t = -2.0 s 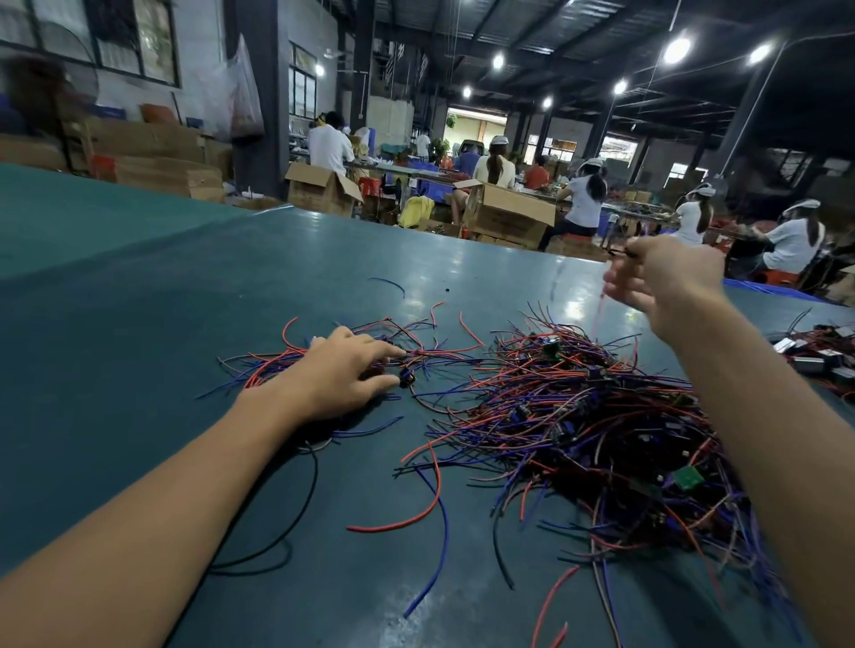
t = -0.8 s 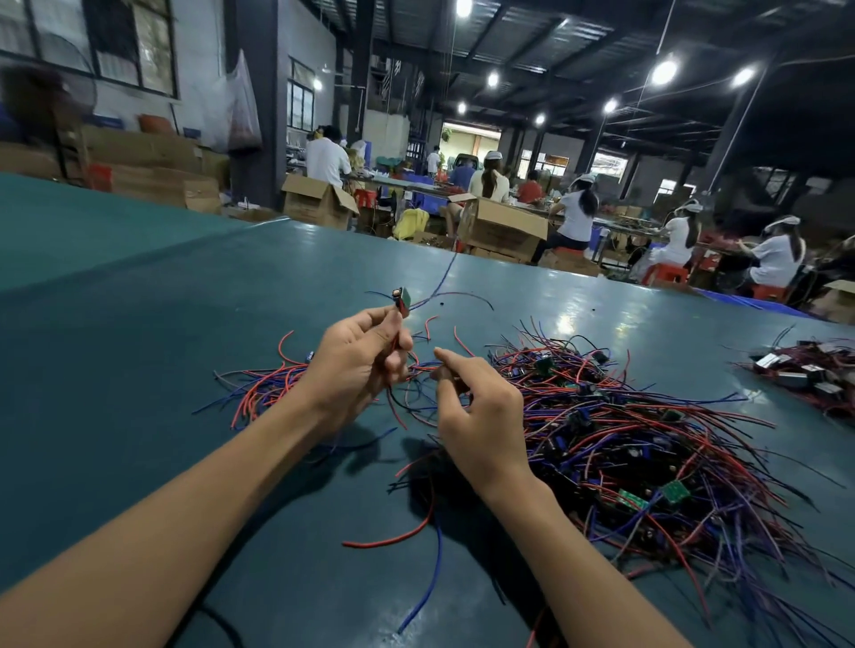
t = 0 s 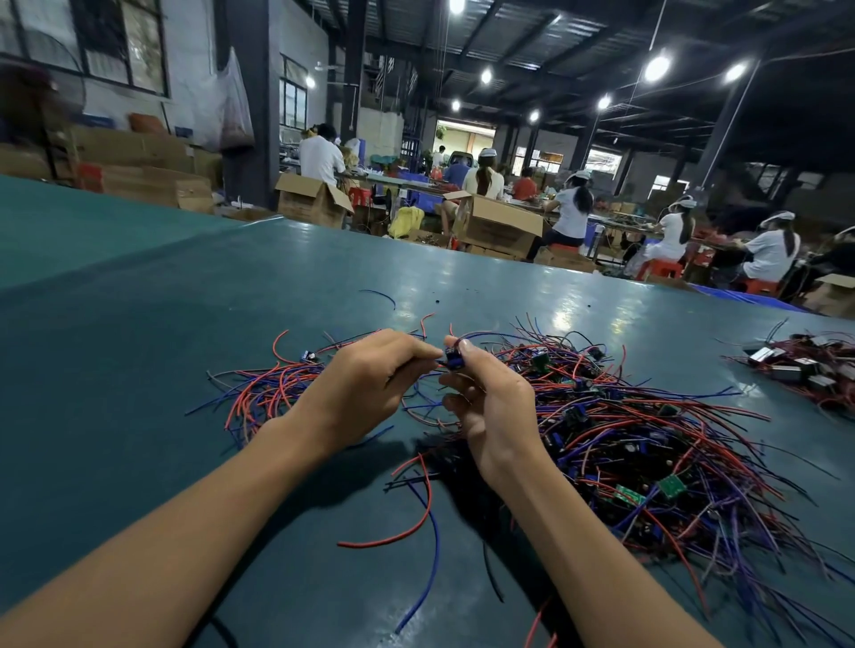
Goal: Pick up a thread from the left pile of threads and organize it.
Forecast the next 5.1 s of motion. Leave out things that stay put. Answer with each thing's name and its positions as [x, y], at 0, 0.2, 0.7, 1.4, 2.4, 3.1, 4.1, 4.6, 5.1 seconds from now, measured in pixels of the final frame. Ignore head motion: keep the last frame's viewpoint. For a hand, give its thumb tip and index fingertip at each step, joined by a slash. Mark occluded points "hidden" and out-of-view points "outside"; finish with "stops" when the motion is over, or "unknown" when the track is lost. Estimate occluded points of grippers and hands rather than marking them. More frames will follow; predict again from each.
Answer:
small circuit board with red and blue wires: [453, 358] [447, 355] [448, 348] [450, 353] [511, 343] [457, 370] [441, 359] [455, 358] [431, 365]
left hand: [430, 363]/[435, 347] [422, 360]/[425, 350] [441, 360]/[455, 376] [444, 391]/[453, 400] [415, 380]/[427, 389] [445, 436]/[442, 433] [444, 381]/[438, 368] [446, 375]/[449, 366] [407, 368]/[413, 371]
right hand: [460, 343]/[443, 343] [457, 347]/[447, 344] [451, 354]/[442, 344] [455, 343]/[443, 354] [516, 333]/[505, 339] [462, 350]/[458, 356] [448, 348]/[445, 346] [454, 339]/[440, 341] [506, 323]/[490, 333]

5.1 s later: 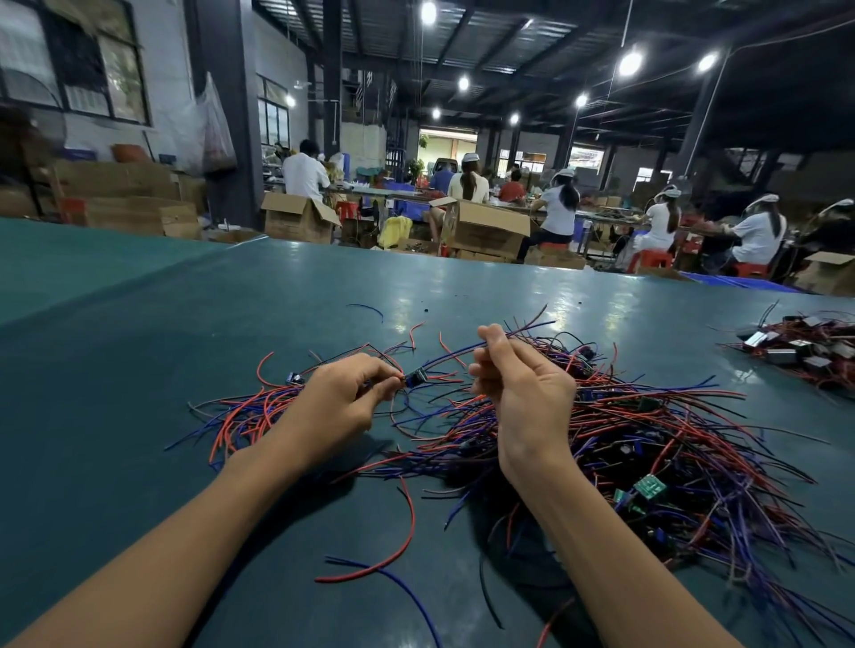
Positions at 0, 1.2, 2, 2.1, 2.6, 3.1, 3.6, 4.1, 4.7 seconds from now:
small circuit board with red and blue wires: [415, 379] [487, 341] [581, 313] [584, 302] [606, 382] hidden hidden hidden hidden
small circuit board with red and blue wires: [376, 379] [376, 379] [376, 379] [376, 379] [376, 379] [376, 379] [393, 386] [393, 393] [430, 387]
left hand: [392, 385]/[399, 387] [339, 355]/[346, 350] [343, 382]/[339, 375] [342, 381]/[340, 375] [341, 380]/[340, 374] [348, 386]/[352, 384] [424, 453]/[405, 445] [426, 468]/[421, 461] [320, 420]/[320, 431]
right hand: [489, 331]/[473, 342] [488, 334]/[486, 339] [582, 317]/[574, 318] [586, 303]/[579, 306] [613, 377]/[620, 401] [399, 347]/[396, 337] [397, 385]/[392, 383] [395, 386]/[390, 376] [433, 380]/[427, 380]

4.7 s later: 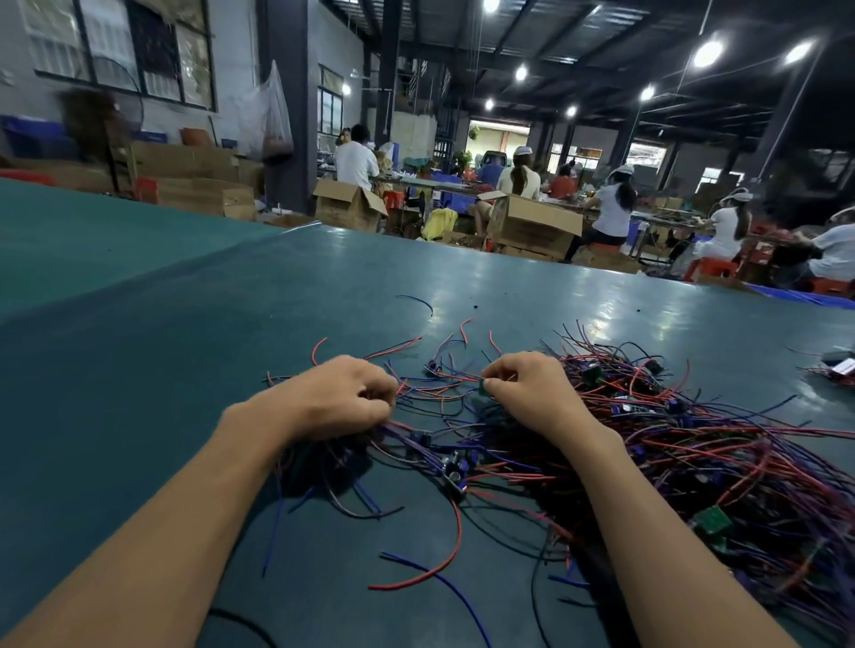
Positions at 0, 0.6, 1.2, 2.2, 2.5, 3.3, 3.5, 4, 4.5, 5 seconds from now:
small circuit board with red and blue wires: [484, 387] [477, 336] [465, 321] [449, 318] [446, 316] [523, 307] [530, 323] [648, 344] [683, 387] [718, 431]
left hand: [378, 411]/[377, 422] [467, 421]/[460, 409] [440, 340]/[455, 345] [411, 327]/[423, 340] [409, 324]/[419, 333] [428, 347]/[430, 336] [429, 344]/[427, 340] [514, 387]/[520, 374] [471, 441]/[488, 417] [448, 443]/[464, 428]
right hand: [488, 380]/[481, 379] [481, 332]/[466, 333] [472, 323]/[462, 313] [575, 272]/[564, 278] [460, 314]/[458, 367] [539, 287]/[519, 286] [557, 296]/[545, 306] [713, 296]/[711, 295] [745, 330]/[835, 318] [475, 412]/[462, 386]

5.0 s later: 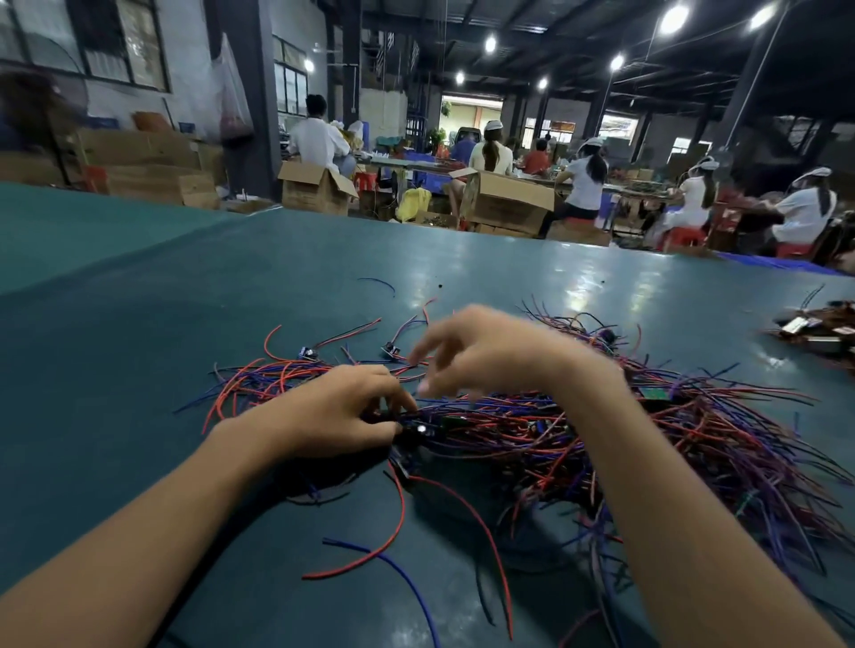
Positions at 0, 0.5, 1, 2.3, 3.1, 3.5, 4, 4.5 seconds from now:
small circuit board with red and blue wires: [421, 430] [417, 422] [433, 374] [455, 343] [445, 342] [517, 310] [434, 346] [418, 369]
left hand: [399, 425]/[415, 409] [401, 412]/[403, 401] [375, 378]/[386, 339] [423, 357]/[428, 364] [419, 356]/[426, 361] [380, 363]/[388, 385] [419, 338]/[440, 347] [412, 342]/[424, 353]
right hand: [420, 393]/[408, 367] [420, 418]/[428, 409] [432, 365]/[438, 371] [474, 319]/[459, 322] [447, 334]/[436, 347] [521, 298]/[503, 306] [429, 353]/[404, 345] [425, 379]/[387, 364]

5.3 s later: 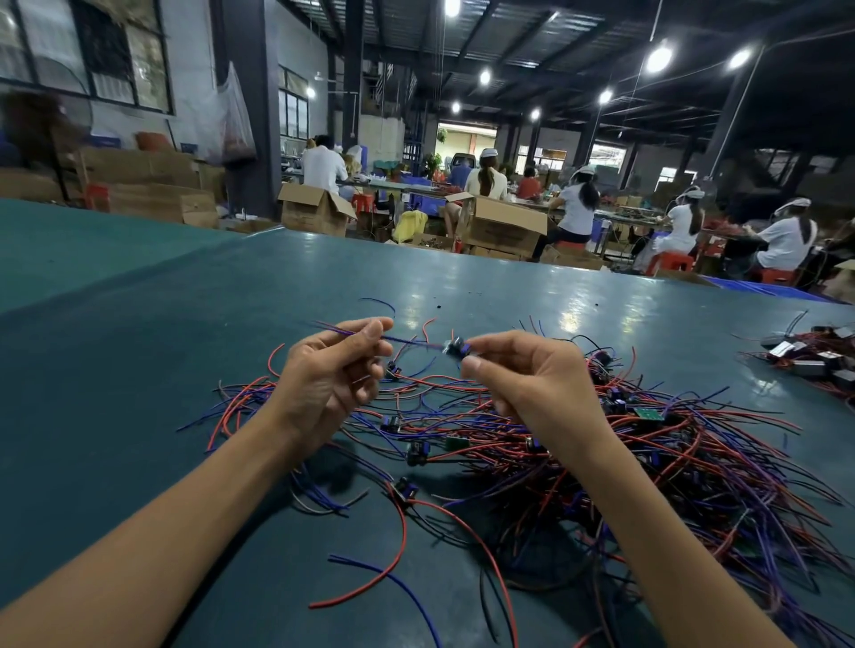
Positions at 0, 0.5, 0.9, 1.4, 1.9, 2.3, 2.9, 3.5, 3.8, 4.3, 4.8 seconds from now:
small circuit board with red and blue wires: [456, 349] [604, 361] [612, 389] [609, 390] [609, 390] [609, 390] [609, 390] hidden hidden hidden hidden
small circuit board with red and blue wires: [417, 452] [419, 449] [415, 445] [408, 354] [405, 354] [399, 350] [418, 360] [395, 347] [399, 327] [458, 393] [470, 398]
left hand: [378, 329]/[392, 327] [432, 465]/[437, 440] [429, 452]/[438, 437] [403, 363]/[427, 328] [406, 362]/[415, 337] [401, 361]/[408, 335] [422, 369]/[426, 348] [385, 360]/[403, 333] [379, 332]/[402, 304] [411, 385]/[484, 362] [432, 395]/[498, 365]
right hand: [468, 363]/[468, 346] [618, 364]/[607, 362] [641, 378]/[620, 379] [456, 399]/[450, 373] [455, 383]/[455, 352] [477, 368]/[484, 348] [479, 337]/[468, 353] [580, 309]/[534, 317] [530, 316]/[501, 335] [463, 358]/[482, 391] [467, 366]/[483, 376]

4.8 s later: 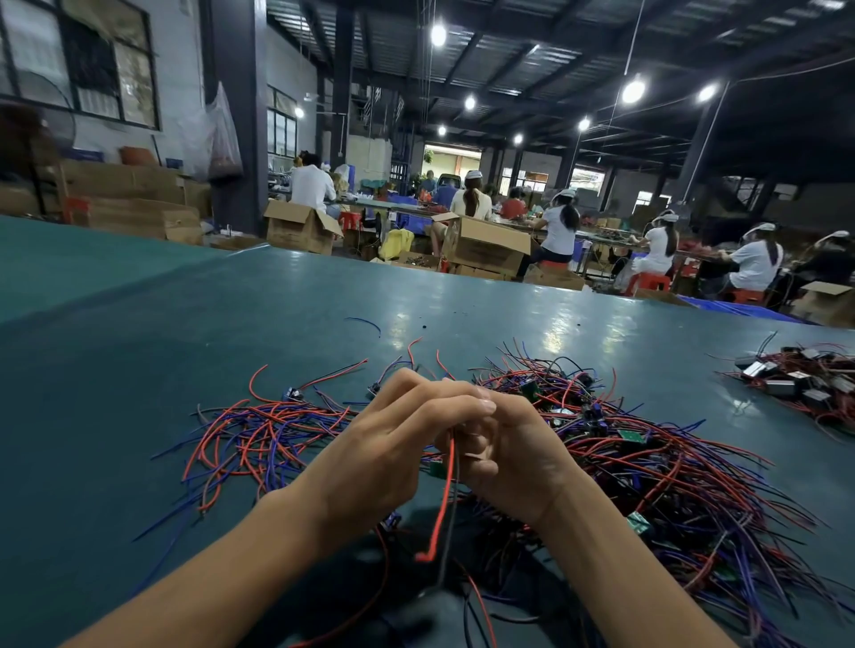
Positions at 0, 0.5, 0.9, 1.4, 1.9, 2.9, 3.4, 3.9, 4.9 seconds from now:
small circuit board with red and blue wires: [454, 425] [484, 445] [482, 435] [433, 380] [640, 414] hidden hidden hidden hidden
small circuit board with red and blue wires: [390, 521] [390, 521] [390, 521] [390, 521] [385, 537] [415, 389] [416, 391] [483, 366] [483, 361]
left hand: [417, 420]/[483, 390] [463, 431]/[518, 418] [473, 431]/[502, 407] [432, 400]/[435, 342] [411, 520]/[414, 503] [421, 393]/[417, 369] [415, 397]/[412, 372] [391, 385]/[390, 378] [386, 371]/[386, 348]
right hand: [451, 392]/[467, 401] [480, 367]/[468, 369] [502, 354]/[474, 363] [456, 382]/[435, 367] [633, 403]/[633, 412] [463, 355]/[446, 365] [424, 382]/[415, 406] [511, 349]/[497, 356] [500, 353]/[489, 347]

